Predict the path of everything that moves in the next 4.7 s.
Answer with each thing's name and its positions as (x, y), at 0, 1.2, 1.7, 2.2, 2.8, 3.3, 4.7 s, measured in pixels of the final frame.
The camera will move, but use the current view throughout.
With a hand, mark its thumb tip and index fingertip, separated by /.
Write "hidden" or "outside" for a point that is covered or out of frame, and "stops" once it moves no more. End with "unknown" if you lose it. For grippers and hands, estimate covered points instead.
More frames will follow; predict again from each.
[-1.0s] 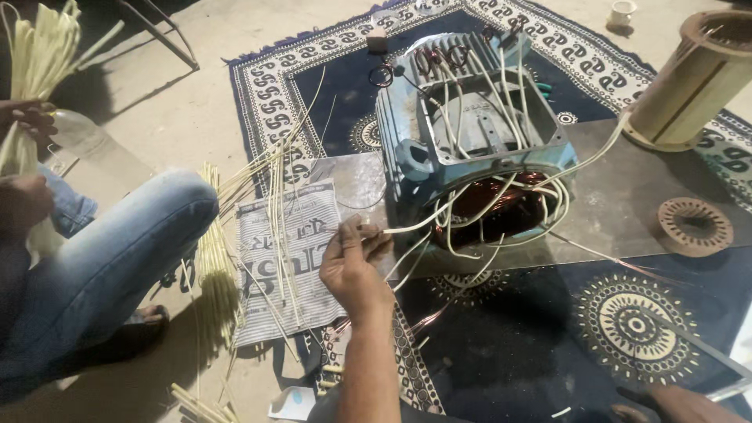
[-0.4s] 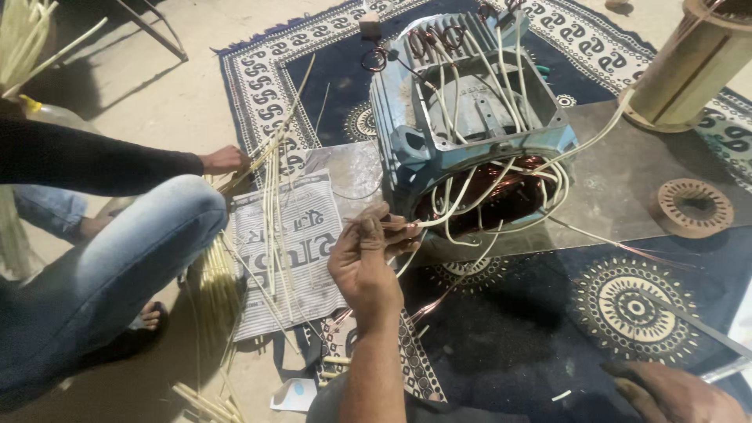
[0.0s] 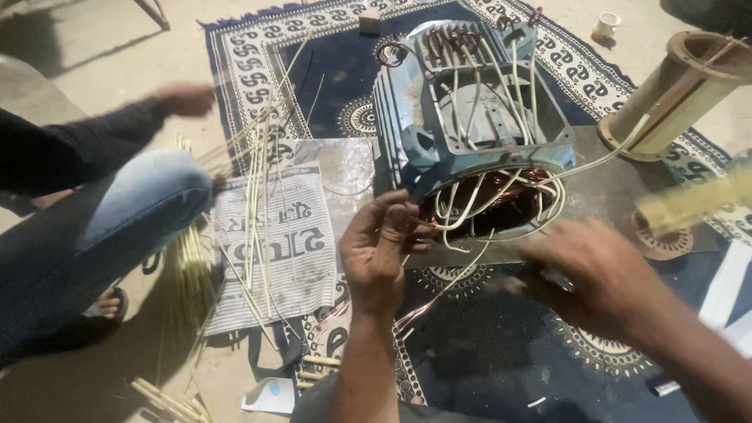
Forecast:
white-sleeved copper lead wires: (439, 226) (450, 207) (471, 207) (486, 217) (490, 223) (494, 222) (433, 203)
left hand: (396, 214)/(404, 198) (456, 214)/(476, 224) (479, 227)/(487, 231) (487, 234)/(493, 248) (514, 249)/(508, 248) (502, 246)/(501, 249) (433, 219)/(440, 213)
right hand: (517, 288)/(507, 253) (442, 190)/(455, 194) (471, 218)/(465, 210) (550, 108)/(543, 96) (524, 248)/(522, 246) (540, 233)/(531, 214) (606, 227)/(594, 219)

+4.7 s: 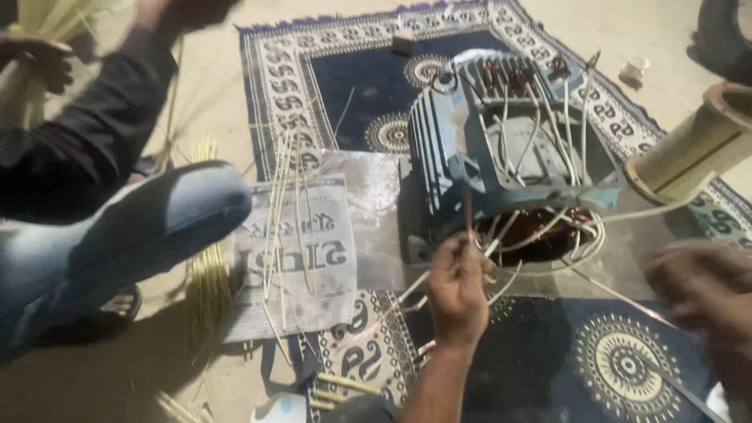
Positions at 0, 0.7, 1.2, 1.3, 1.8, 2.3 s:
white-sleeved copper lead wires: (472, 233) (472, 239) (547, 268) (530, 263) (544, 262) (534, 254)
scraper knife with yellow handle: hidden (542, 399) (567, 323) (556, 317) outside hidden
left hand: (472, 249)/(479, 242) (469, 253)/(467, 237) (538, 292)/(544, 286) (548, 298)/(553, 283) (571, 310)/(578, 255) (537, 314)/(547, 242)
right hand: (651, 275)/(635, 265) (534, 375)/(539, 375) (570, 337)/(571, 308) (553, 327)/(557, 292) (592, 310)/(580, 314) (551, 326)/(547, 314)

